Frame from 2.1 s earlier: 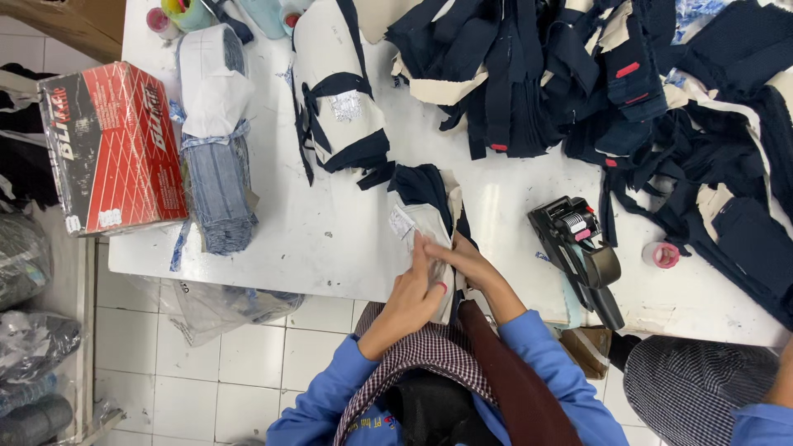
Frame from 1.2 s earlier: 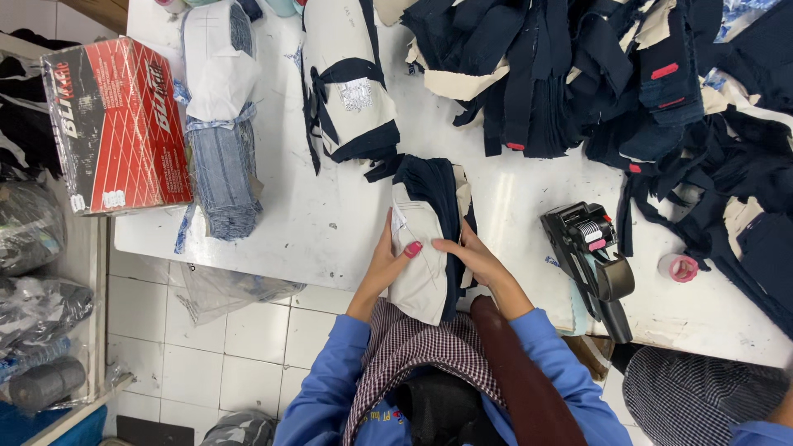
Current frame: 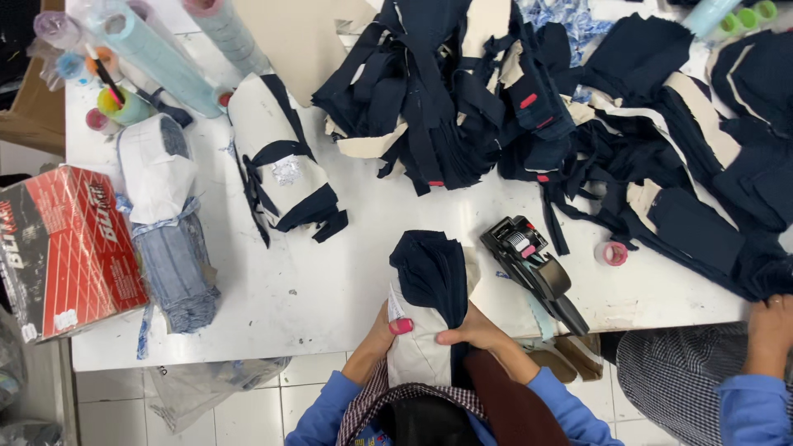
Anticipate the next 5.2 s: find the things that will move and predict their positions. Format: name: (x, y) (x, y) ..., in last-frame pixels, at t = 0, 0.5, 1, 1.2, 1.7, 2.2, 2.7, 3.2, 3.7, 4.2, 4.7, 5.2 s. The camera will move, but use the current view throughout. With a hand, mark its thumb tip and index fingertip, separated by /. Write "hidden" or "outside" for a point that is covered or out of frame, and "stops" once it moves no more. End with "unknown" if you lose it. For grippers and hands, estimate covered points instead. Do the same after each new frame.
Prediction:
cream and navy fabric bundle: (429, 304) (623, 363) (608, 348) (489, 303) (358, 283) (372, 280) (372, 280) (373, 281) (381, 282) (384, 273) (365, 267) (369, 276)
navy fabric tie strip: hidden (564, 221) (417, 239) (369, 265) (301, 296) (391, 259) (390, 271) (396, 278) (415, 283) (416, 272) (394, 260) (378, 276)
left hand: (428, 321)/(419, 281) (601, 194)/(578, 177) (275, 256)/(298, 260) (249, 287)/(266, 289) (284, 327)/(274, 326) (377, 289)/(392, 277) (392, 294)/(392, 282) (391, 289)/(387, 294) (401, 290)/(397, 298) (418, 279)/(417, 285) (408, 294)/(387, 282) (389, 269)/(383, 271)
right hand: (436, 344)/(439, 287) outside (710, 347)/(708, 314) (506, 324)/(496, 293) (336, 288)/(380, 249) (412, 270)/(406, 248) (394, 289)/(387, 287) (395, 291)/(401, 295) (428, 281)/(433, 290) (457, 229)/(455, 243) (425, 245)/(424, 271) (389, 279)/(385, 274)

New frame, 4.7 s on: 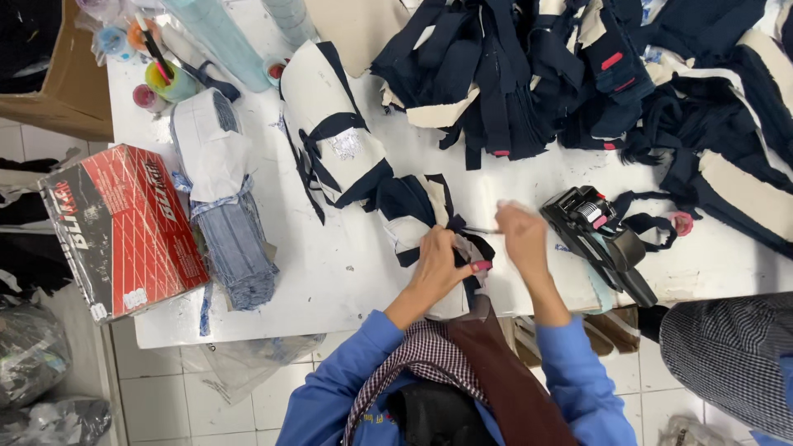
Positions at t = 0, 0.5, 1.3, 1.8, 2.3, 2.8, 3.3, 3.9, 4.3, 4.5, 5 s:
cream and navy fabric bundle: (425, 242) (428, 251) (430, 243) (437, 245) (384, 267) (281, 207) (275, 197) (264, 194) stops
navy fabric tie strip: (461, 233) (443, 250) (450, 239) (461, 233) (398, 273) (308, 193) (311, 193) hidden hidden hidden (303, 198)
stack of navy fabric pieces: (706, 25) (706, 25) (706, 25) (706, 25) (706, 25) (706, 25) (733, 1) (704, 17) (675, 33) (666, 28) outside
left hand: (475, 267)/(452, 256) (454, 243)/(447, 244) (461, 262)/(452, 250) (458, 269)/(446, 259) (375, 300)/(331, 270) (297, 249)/(253, 215) (369, 217)/(347, 200) (689, 81)/(684, 81) (659, 64)/(630, 91) (642, 74)/(630, 87) (762, 27)/outside
right hand: (497, 216)/(495, 242) (458, 251)/(456, 246) (455, 241)/(450, 248) (469, 237)/(467, 235) (393, 297)/(411, 257) (348, 294)/(343, 247) (724, 58)/(738, 42) (738, 16)/(759, 14) (735, 21)/(737, 24) (728, 6)/outside outside

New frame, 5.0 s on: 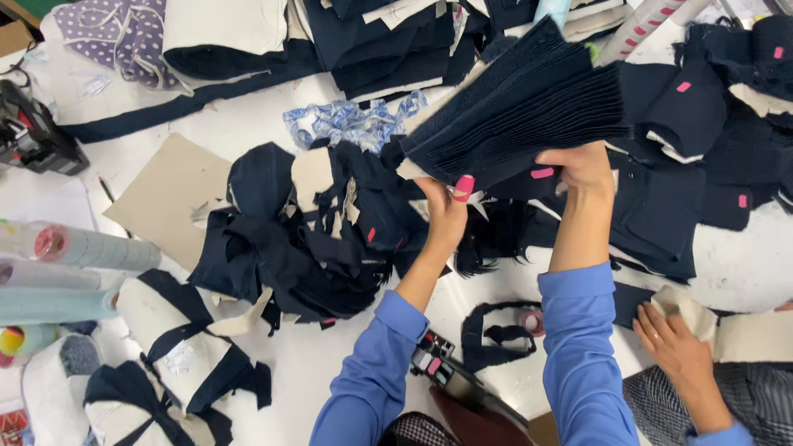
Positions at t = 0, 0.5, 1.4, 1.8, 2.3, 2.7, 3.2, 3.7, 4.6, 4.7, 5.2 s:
stack of navy fabric pieces: (514, 118) (324, 370) (327, 411) stops
black label gun: (449, 374) (449, 374) (439, 394) (427, 445) outside outside outside outside outside outside outside
left hand: (469, 186)/(417, 159) (306, 422)/(241, 406) (415, 392)/(427, 407) outside outside outside outside outside outside outside outside
right hand: (525, 171)/(547, 142) outside/(360, 375) (412, 371)/(402, 356) outside outside outside outside outside outside stops

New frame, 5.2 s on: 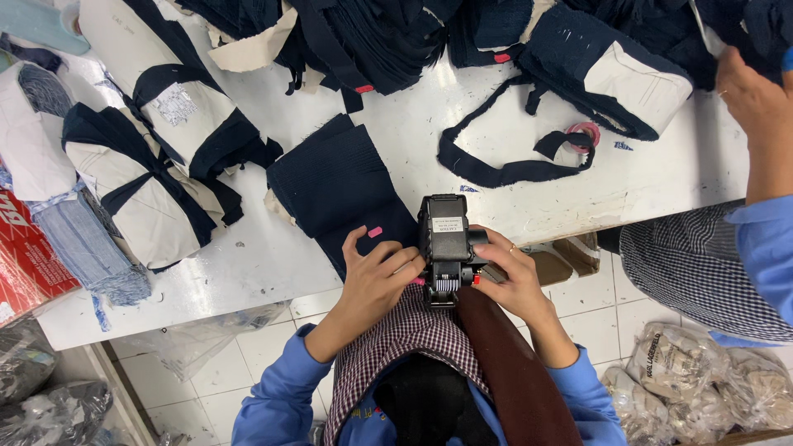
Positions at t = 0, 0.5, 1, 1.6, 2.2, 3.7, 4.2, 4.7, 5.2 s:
black label gun: (446, 248) (446, 247) (468, 206) (463, 190) (462, 192) (468, 192) (482, 219) (456, 274) (449, 287)
left hand: (425, 271)/(422, 260) (427, 285)/(425, 273) (333, 216)/(314, 196) (362, 271)/(353, 263) (337, 224)/(325, 203) (354, 258)/(351, 241) (331, 241)/(324, 231) (363, 253)/(360, 245) (366, 259)/(360, 249)
right hand: (467, 281)/(479, 254) (468, 280)/(477, 253) (485, 210)/(492, 158) (501, 190)/(497, 155) (450, 267)/(474, 236) (439, 237)/(463, 224) (467, 276)/(481, 273) (454, 320)/(469, 309) (454, 328)/(461, 310)

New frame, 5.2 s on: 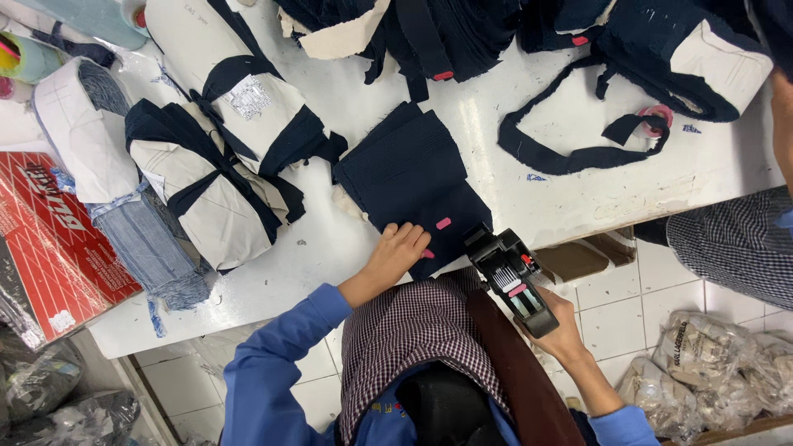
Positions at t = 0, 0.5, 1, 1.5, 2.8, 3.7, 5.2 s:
black label gun: (511, 279) (514, 282) (502, 275) (493, 270) (496, 270) (499, 272) (493, 263)
left hand: (432, 253)/(425, 243) (423, 241)/(420, 240) (423, 254)/(418, 238) (413, 237)/(409, 229) (418, 234)/(411, 228) (424, 240)/(419, 233) (436, 252)/(427, 241)
right hand: (518, 320)/(525, 302) (522, 320)/(528, 308) (511, 316)/(519, 305) (504, 316)/(515, 309) (505, 312)/(514, 283) (504, 316)/(513, 289) (505, 319)/(517, 305)

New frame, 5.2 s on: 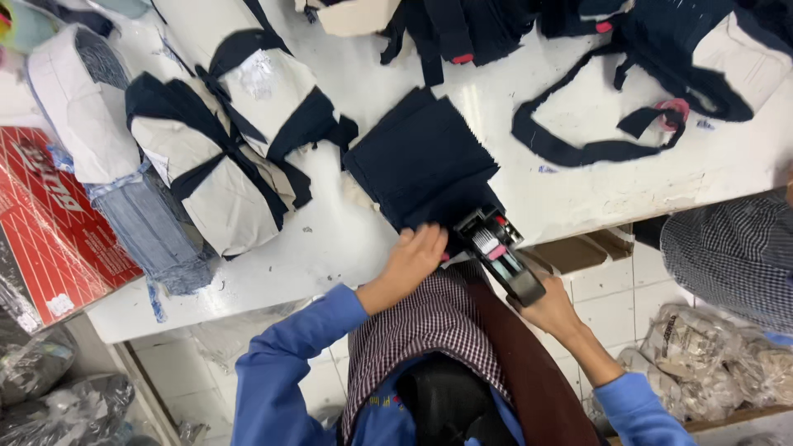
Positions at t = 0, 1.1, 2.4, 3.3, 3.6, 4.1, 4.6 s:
black label gun: (498, 254) (515, 271) (499, 256) stops
left hand: (445, 242)/(436, 230) (448, 233)/(442, 227) (442, 243)/(436, 228) (436, 225)/(432, 214) (438, 236)/(438, 226) (441, 234)/(439, 226) (446, 241)/(444, 238)
right hand: (509, 310)/(521, 296) (529, 322)/(537, 312) (509, 306)/(519, 292) (516, 308)/(526, 299) stops

